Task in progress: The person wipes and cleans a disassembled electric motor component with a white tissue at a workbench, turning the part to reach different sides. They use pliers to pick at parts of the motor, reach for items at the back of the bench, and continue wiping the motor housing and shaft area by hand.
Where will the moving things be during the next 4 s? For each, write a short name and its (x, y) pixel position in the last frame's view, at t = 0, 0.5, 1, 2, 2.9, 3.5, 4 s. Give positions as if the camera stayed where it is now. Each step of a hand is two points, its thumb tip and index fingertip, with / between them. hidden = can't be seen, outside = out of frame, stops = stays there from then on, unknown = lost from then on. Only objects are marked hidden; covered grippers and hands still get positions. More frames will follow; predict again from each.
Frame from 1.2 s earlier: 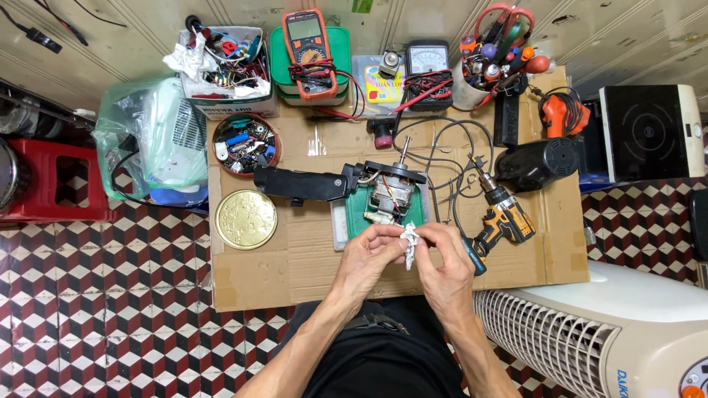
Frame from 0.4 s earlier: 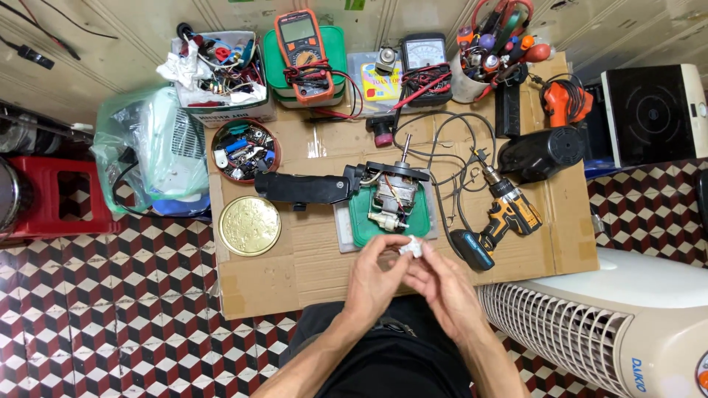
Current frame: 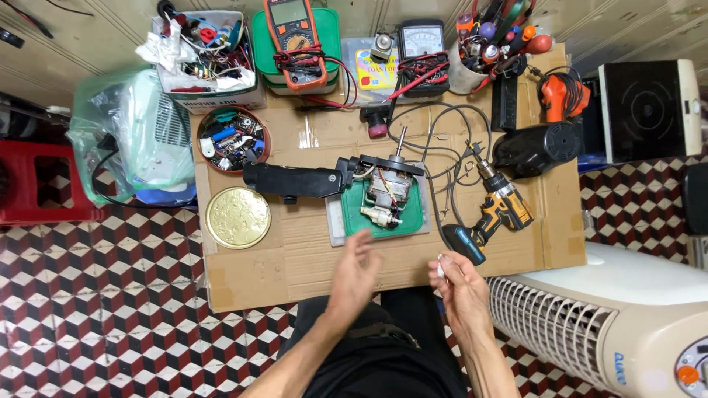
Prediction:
crumpled white tissue: (440, 266) (461, 284) (490, 231) (496, 223) (394, 205) (352, 184) (348, 191)
electric fan motor with black bracket: (389, 186) (389, 186) (389, 186) (394, 184) (312, 185) (296, 179) (299, 183)
left hand: (385, 256)/(372, 228) (415, 201)/(365, 150) (425, 195)/(367, 158) (419, 196)/(372, 185) (309, 194)/(305, 180) (299, 191)/(298, 180) (303, 195)/(300, 182)
right hand: (446, 261)/(441, 255) (467, 276)/(464, 273) (493, 222)/(488, 220) (501, 216)/(496, 212) (399, 208)/(390, 194) (356, 188)/(351, 175) (355, 201)/(354, 189)

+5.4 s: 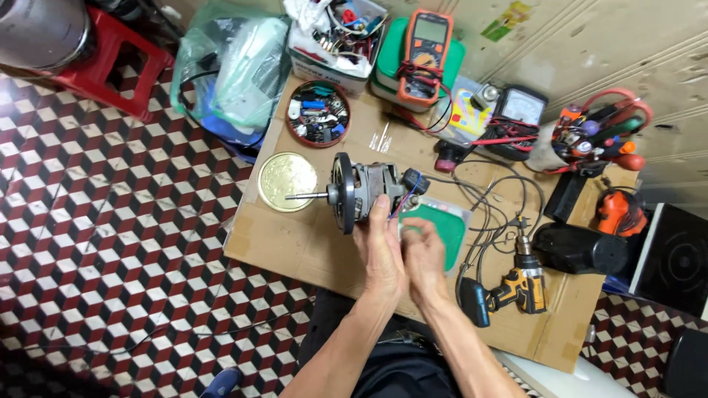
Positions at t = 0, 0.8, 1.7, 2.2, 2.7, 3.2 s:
right hand: (405, 228)/(401, 223) (417, 213)/(418, 198) (420, 213)/(423, 201) (421, 205)/(425, 205) (416, 208)/(417, 214) (425, 202)/(412, 194)

